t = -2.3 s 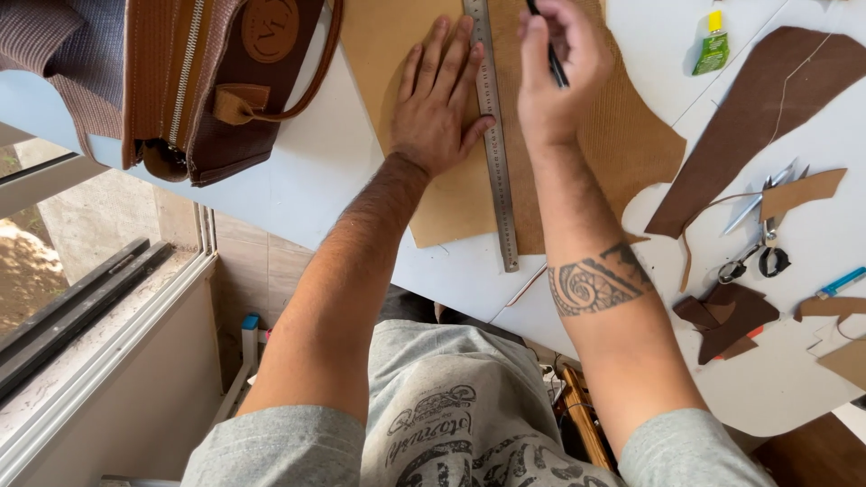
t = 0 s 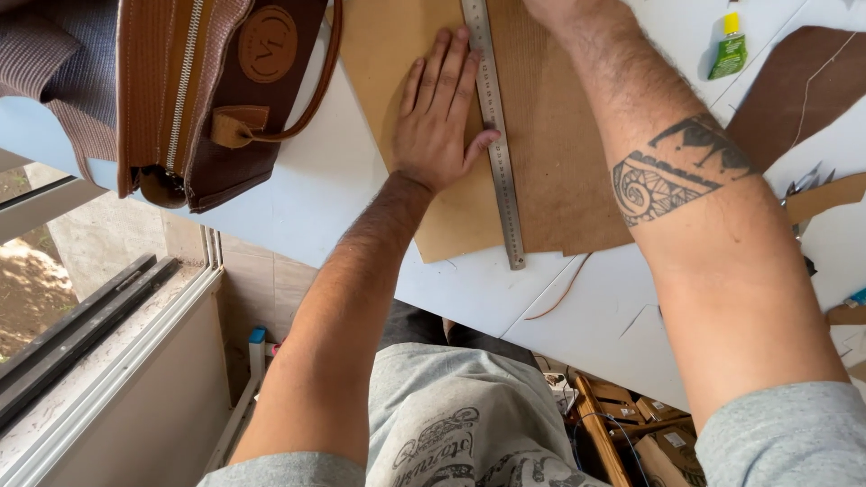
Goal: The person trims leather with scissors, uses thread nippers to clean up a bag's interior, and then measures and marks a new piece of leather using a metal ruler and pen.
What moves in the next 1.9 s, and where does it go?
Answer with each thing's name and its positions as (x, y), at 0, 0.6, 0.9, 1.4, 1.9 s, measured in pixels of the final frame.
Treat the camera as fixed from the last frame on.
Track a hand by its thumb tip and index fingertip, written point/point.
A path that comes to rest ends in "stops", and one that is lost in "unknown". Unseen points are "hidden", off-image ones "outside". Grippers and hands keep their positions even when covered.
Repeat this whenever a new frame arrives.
black pen: hidden hidden (615, 263) (556, 302) (549, 297)
left hand: (505, 130)/(473, 52) (477, 123)/(462, 61) (476, 135)/(468, 80) (514, 248)/(507, 207) (516, 240)/(507, 202)

